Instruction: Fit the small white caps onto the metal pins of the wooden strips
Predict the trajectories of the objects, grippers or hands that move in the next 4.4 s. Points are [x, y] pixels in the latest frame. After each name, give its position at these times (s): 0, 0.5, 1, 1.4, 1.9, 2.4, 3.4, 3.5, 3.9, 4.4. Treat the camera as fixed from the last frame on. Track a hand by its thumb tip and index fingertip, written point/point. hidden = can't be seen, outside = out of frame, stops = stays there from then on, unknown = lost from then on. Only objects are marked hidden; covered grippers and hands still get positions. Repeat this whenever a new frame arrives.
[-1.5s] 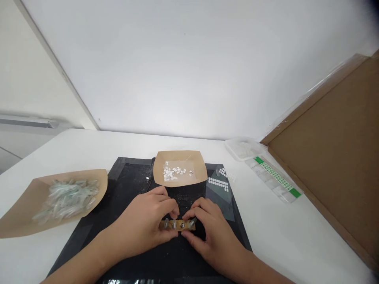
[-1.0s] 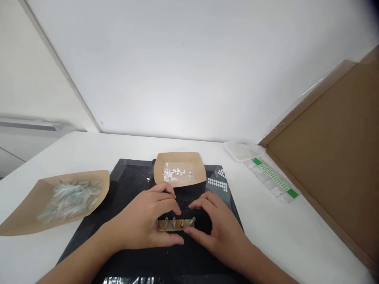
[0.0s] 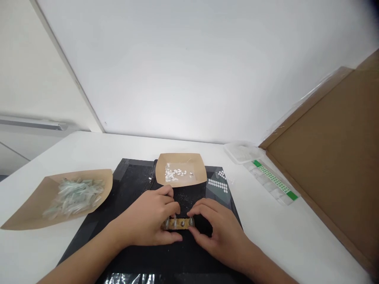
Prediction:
left hand: [179, 232]/[176, 217] [157, 174]/[163, 169] [142, 165]/[129, 143] [151, 178]/[149, 173] [150, 181]/[149, 182] [152, 172]/[152, 173] [139, 173]/[137, 178] [140, 173]/[136, 177] [137, 168]/[143, 162] [150, 170]/[143, 147]
right hand: [194, 228]/[189, 217] [215, 193]/[204, 192] [211, 190]/[210, 196] [220, 183]/[215, 186] [218, 185]/[213, 184] [217, 187]/[213, 188] [205, 194]/[210, 201] [207, 192]/[210, 200] [219, 184]/[222, 164] [219, 186]/[218, 177]

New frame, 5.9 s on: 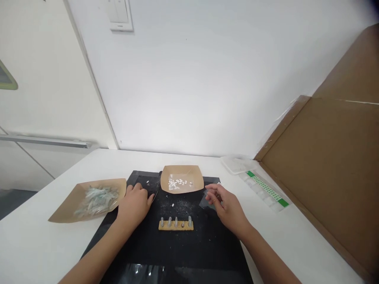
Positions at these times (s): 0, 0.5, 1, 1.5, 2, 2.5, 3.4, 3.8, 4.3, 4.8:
black curved nail file: [158, 189] [157, 189] [147, 188] [182, 172] [181, 174] [181, 173] [179, 172] [180, 175] stops
paper tray with small white pieces: [182, 179] [182, 179] [188, 185] [184, 185] stops
clear artificial nail tip: hidden hidden [203, 198] [196, 188] [187, 170] [184, 171] [188, 166] [188, 167] [185, 173] [184, 173]
left hand: [152, 192]/[146, 200] [153, 196]/[149, 200] [138, 190]/[138, 194] [179, 176]/[181, 180] [181, 179]/[178, 194] [180, 180]/[177, 192] [180, 178]/[177, 196] [180, 183]/[176, 196] [181, 183]/[176, 196] [179, 181]/[173, 193]
right hand: [209, 192]/[205, 189] [207, 199]/[203, 202] [205, 199]/[205, 201] [199, 186]/[200, 192] [189, 168]/[191, 174] [186, 170]/[189, 176] [191, 165]/[192, 171] [189, 168]/[191, 175] [187, 171]/[190, 178] [185, 172]/[189, 178]

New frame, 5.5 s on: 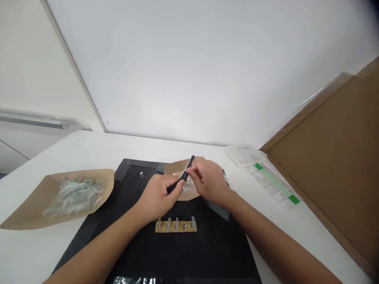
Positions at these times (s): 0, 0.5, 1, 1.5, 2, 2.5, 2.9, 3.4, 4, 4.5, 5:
black curved nail file: [183, 177] [182, 170] [182, 171] [182, 167] [182, 171] [183, 170] [183, 170] [185, 171] [162, 151] [130, 145] [129, 151]
clear artificial nail tip: [187, 170] [186, 163] [188, 160] [187, 163] [188, 159] [184, 170] [187, 160] [190, 162] [186, 163] [197, 169] [205, 185]
left hand: [183, 179]/[174, 194] [182, 177]/[176, 191] [183, 178]/[176, 192] [181, 176]/[177, 190] [183, 177]/[178, 192] [182, 177]/[178, 192] [182, 177]/[178, 193] [182, 180]/[178, 192] [161, 160]/[159, 152] [128, 153]/[130, 142] [144, 152]/[143, 144]
right hand: [189, 164]/[196, 172] [188, 165]/[194, 174] [189, 163]/[194, 172] [188, 164]/[194, 174] [189, 162]/[194, 171] [187, 166]/[193, 175] [190, 162]/[195, 172] [191, 160]/[196, 169] [189, 160]/[192, 166] [198, 167]/[200, 170] [205, 184]/[206, 182]

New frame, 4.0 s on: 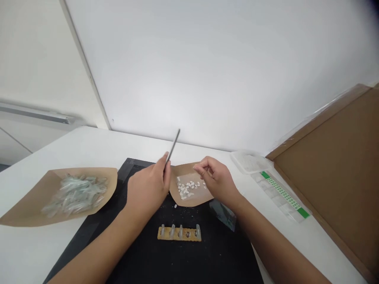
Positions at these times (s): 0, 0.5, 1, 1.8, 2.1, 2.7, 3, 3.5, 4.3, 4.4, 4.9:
black curved nail file: [170, 154] [137, 146] [135, 152] [133, 162] stops
clear artificial nail tip: [194, 167] [205, 174] [214, 193] [211, 209] [210, 214] [212, 232] [203, 242] [193, 239] [190, 234] stops
left hand: [169, 164]/[167, 155] [136, 154]/[137, 142] [152, 154]/[151, 145] [210, 207]/[212, 202] [212, 211]/[207, 189] [203, 191]/[204, 197] [192, 187]/[200, 183] [184, 187]/[198, 165] [188, 189]/[188, 168] [188, 189]/[188, 169] [188, 189]/[189, 171]
right hand: [197, 164]/[200, 171] [206, 173]/[208, 176] [215, 192]/[216, 190] [207, 210]/[213, 209] [202, 222]/[206, 206] [205, 246]/[208, 224] [198, 244]/[199, 233] [184, 254]/[194, 231] [182, 247]/[193, 228] [182, 245]/[192, 227] [182, 242]/[192, 228]

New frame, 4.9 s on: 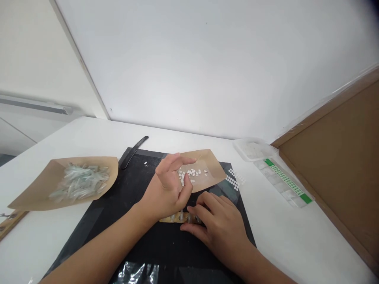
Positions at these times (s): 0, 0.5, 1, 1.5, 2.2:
left hand: [187, 176]/[186, 158] [184, 173]/[185, 160] [182, 172]/[182, 161] [181, 171]/[183, 164] [177, 172]/[175, 158]
right hand: [182, 225]/[192, 213] [182, 234]/[189, 211] [187, 228]/[193, 227] [188, 220]/[196, 227] [190, 218]/[195, 226]

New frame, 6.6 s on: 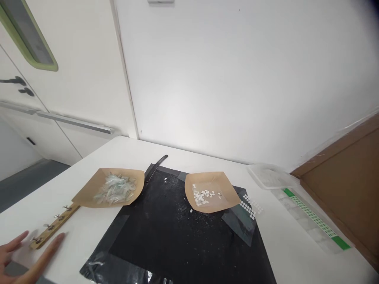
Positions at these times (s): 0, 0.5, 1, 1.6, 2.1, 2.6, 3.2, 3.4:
wooden strip with bare metal pins: [55, 226] [109, 231] [196, 241] [220, 247] [217, 250] stops

